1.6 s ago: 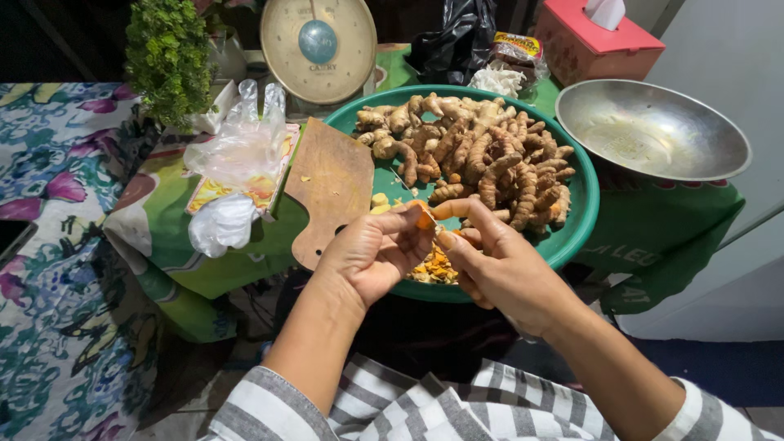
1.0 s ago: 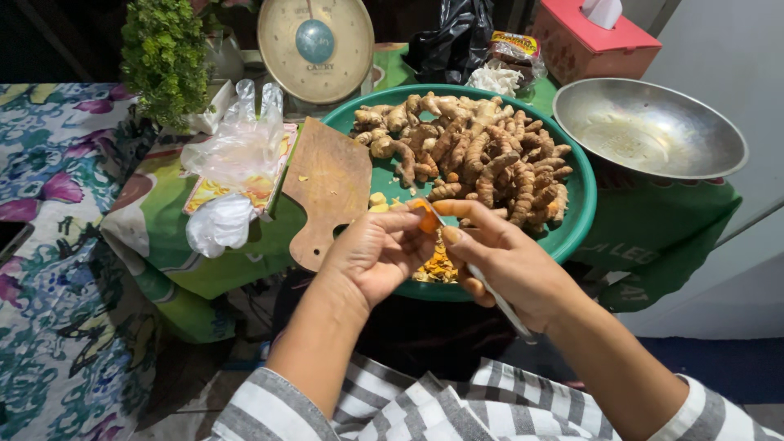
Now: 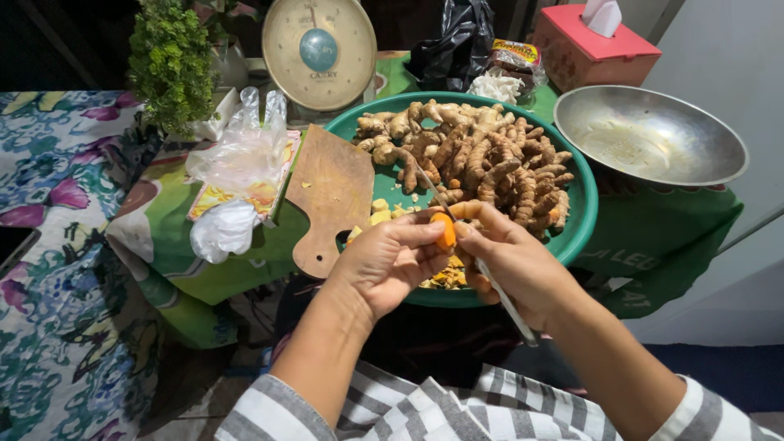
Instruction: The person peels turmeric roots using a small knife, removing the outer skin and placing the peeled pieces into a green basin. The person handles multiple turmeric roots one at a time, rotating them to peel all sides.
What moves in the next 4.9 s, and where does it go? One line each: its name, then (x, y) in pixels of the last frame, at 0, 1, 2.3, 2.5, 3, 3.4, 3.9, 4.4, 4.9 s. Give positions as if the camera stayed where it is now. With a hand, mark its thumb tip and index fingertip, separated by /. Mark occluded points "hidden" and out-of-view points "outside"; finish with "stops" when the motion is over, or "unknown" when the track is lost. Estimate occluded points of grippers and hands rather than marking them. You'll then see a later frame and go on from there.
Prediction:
small metal knife: (475, 257) (482, 257) (485, 263) (492, 250) (475, 222) (471, 211) (464, 213) (479, 249) (479, 243)
orange turmeric piece being peeled: (443, 230) (413, 225) (424, 226) (428, 211) (433, 186) (438, 184) (441, 197) (434, 203) (437, 208)
left hand: (436, 225)/(440, 216) (404, 225)/(406, 210) (417, 226)/(420, 211) (416, 214)/(417, 193) (430, 192)/(434, 171) (435, 195)/(435, 170) (444, 207)/(447, 188) (431, 208)/(438, 193) (433, 206)/(438, 193)
right hand: (457, 228)/(445, 220) (471, 219)/(457, 227) (468, 236)/(457, 220) (475, 208)/(463, 213) (479, 212)/(460, 187) (477, 225)/(460, 189) (459, 212)/(452, 209) (465, 222)/(450, 197) (467, 215)/(447, 199)

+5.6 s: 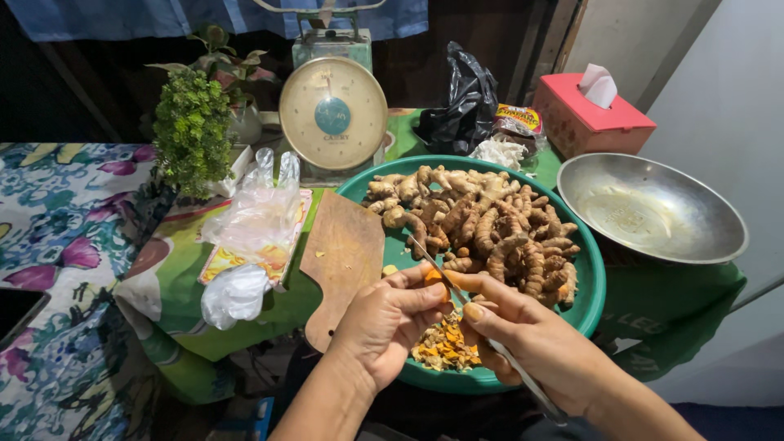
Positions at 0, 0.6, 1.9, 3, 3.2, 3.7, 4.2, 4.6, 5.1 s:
small metal knife: (481, 326) (478, 325) (478, 331) (484, 328) (477, 332) (466, 320) (491, 326) (482, 332) (474, 344)
left hand: (435, 287)/(438, 267) (438, 290)/(440, 276) (426, 288)/(425, 265) (435, 300)/(433, 279) (432, 297)/(437, 276) (435, 295)/(434, 278) (434, 298)/(428, 280) (428, 298)/(425, 283) (424, 299)/(423, 279)
right hand: (470, 302)/(450, 278) (459, 293)/(442, 283) (468, 312)/(449, 280) (475, 293)/(457, 293) (463, 303)/(448, 280) (457, 310)/(445, 285) (480, 297)/(464, 297) (469, 302)/(453, 290) (458, 319)/(442, 289)

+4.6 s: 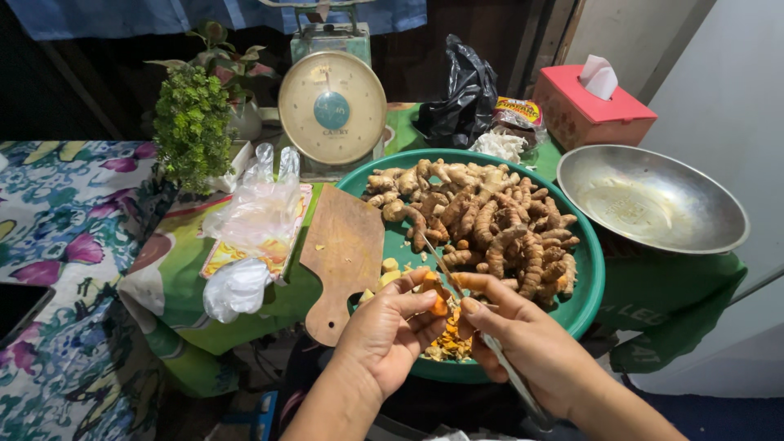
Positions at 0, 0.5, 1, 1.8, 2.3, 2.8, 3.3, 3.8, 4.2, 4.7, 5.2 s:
small metal knife: (481, 328) (473, 340) (473, 349) (471, 356) (469, 355) (471, 355) (477, 338) (474, 336) (487, 323) (488, 325) (467, 323)
orange turmeric piece being peeled: (434, 295) (430, 295) (429, 302) (425, 310) (425, 308) (427, 305) (435, 294) (442, 298) (453, 300) (439, 288) (428, 281)
left hand: (427, 295)/(424, 279) (424, 295)/(422, 275) (421, 304)/(421, 283) (417, 311)/(419, 290) (417, 311)/(416, 290) (420, 306)/(415, 285) (427, 291)/(423, 274) (433, 292)/(428, 276) (444, 298)/(442, 279) (428, 289)/(431, 272) (418, 291)/(416, 264)
right hand: (468, 298)/(452, 287) (457, 315)/(442, 286) (453, 319)/(438, 299) (448, 328)/(434, 308) (447, 329)/(433, 310) (453, 326)/(439, 301) (457, 313)/(440, 288) (451, 304)/(446, 291) (469, 289)/(453, 281) (470, 288)/(453, 296) (455, 323)/(440, 286)

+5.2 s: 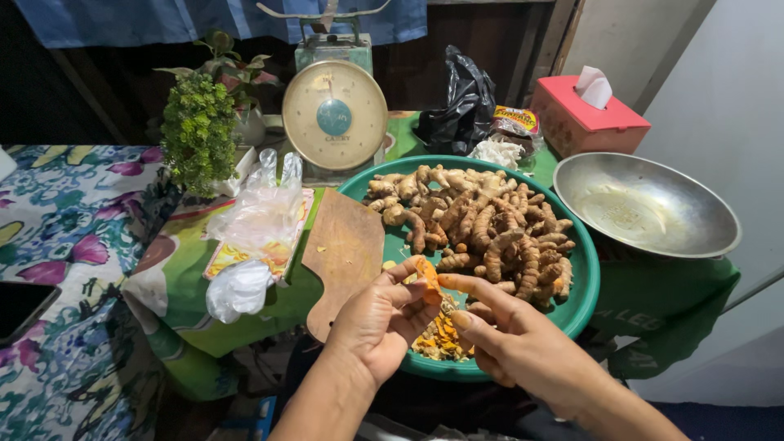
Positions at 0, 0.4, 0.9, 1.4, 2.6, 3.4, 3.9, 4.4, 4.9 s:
small metal knife: (466, 318) (457, 304) (476, 324) (464, 299) (461, 314) (494, 325) (475, 329) (491, 331) (462, 327)
orange turmeric piece being peeled: (428, 279) (437, 290) (435, 288) (446, 301) (431, 306) (421, 293) (434, 299) (441, 303) (421, 288)
left hand: (418, 288)/(416, 263) (427, 290)/(425, 276) (427, 284)/(422, 266) (435, 292)/(435, 279) (430, 295)/(435, 282) (417, 294)/(420, 274) (430, 298)/(426, 280) (432, 303)/(431, 287) (414, 294)/(414, 274)
right hand: (454, 318)/(439, 283) (451, 306)/(445, 285) (461, 303)/(443, 267) (459, 299)/(445, 285) (452, 310)/(441, 282) (482, 291)/(469, 302) (463, 314)/(447, 285) (479, 292)/(461, 285) (456, 308)/(434, 280)

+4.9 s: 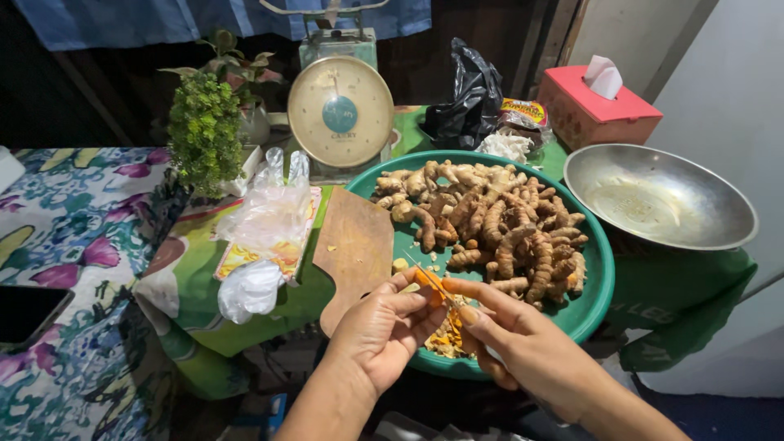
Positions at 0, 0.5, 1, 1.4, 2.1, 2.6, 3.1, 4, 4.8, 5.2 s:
small metal knife: (472, 328) (460, 309) (485, 317) (496, 319) (479, 302) (506, 320) (484, 330) (477, 325) (499, 316) (488, 333)
orange turmeric piece being peeled: (430, 288) (438, 297) (458, 305) (445, 297) (464, 318) (464, 301) (446, 298) (442, 310) (446, 308) (445, 303)
left hand: (423, 294)/(423, 274) (432, 301)/(430, 285) (453, 303)/(457, 284) (438, 290)/(441, 274) (459, 304)/(461, 292) (455, 291)/(458, 280) (436, 296)/(438, 279) (442, 301)/(439, 284) (441, 299)/(444, 291) (439, 299)/(446, 284)
right hand: (466, 309)/(443, 280) (464, 309)/(448, 296) (471, 286)/(457, 291) (486, 291)/(465, 282) (478, 296)/(463, 289) (494, 285)/(474, 285) (475, 305)/(456, 287) (473, 308)/(449, 283) (493, 282)/(476, 275) (477, 307)/(459, 283)

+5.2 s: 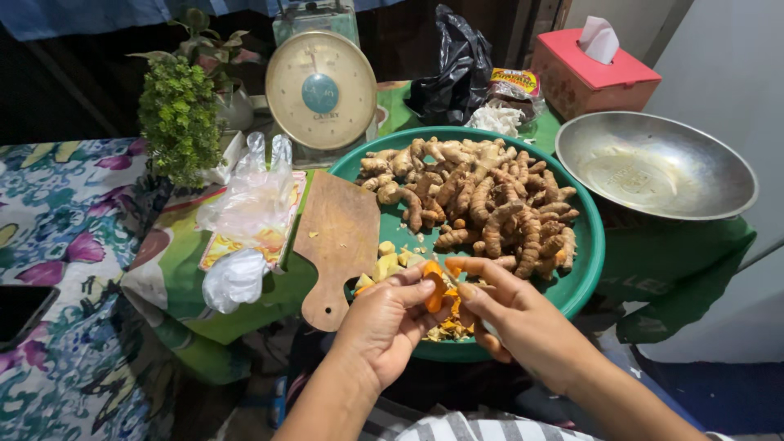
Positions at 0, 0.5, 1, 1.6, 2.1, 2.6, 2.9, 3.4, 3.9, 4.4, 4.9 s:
small metal knife: (475, 314) (461, 302) (499, 309) (455, 295) (486, 315) (454, 309) (467, 318) (456, 302) (481, 326) (471, 315) (490, 311)
orange turmeric piece being peeled: (432, 285) (429, 287) (435, 278) (435, 292) (433, 284) (424, 282) (434, 290) (440, 298) (437, 300) (437, 308) (434, 295)
left hand: (426, 282)/(434, 266) (423, 284)/(427, 268) (423, 275)/(428, 259) (430, 286)/(429, 274) (420, 282)/(426, 269) (412, 283)/(418, 270) (423, 283)/(422, 275) (429, 286)/(429, 279) (431, 295)/(431, 279) (435, 295)/(435, 286) (422, 292)/(431, 278)
right hand: (463, 288)/(445, 264) (458, 295)/(434, 270) (484, 263)/(466, 268) (453, 295)/(438, 282) (470, 277)/(453, 272) (450, 307)/(427, 279) (452, 285)/(434, 273) (452, 288)/(436, 282) (463, 298)/(440, 276) (456, 292)/(440, 289) (474, 275)/(459, 286)

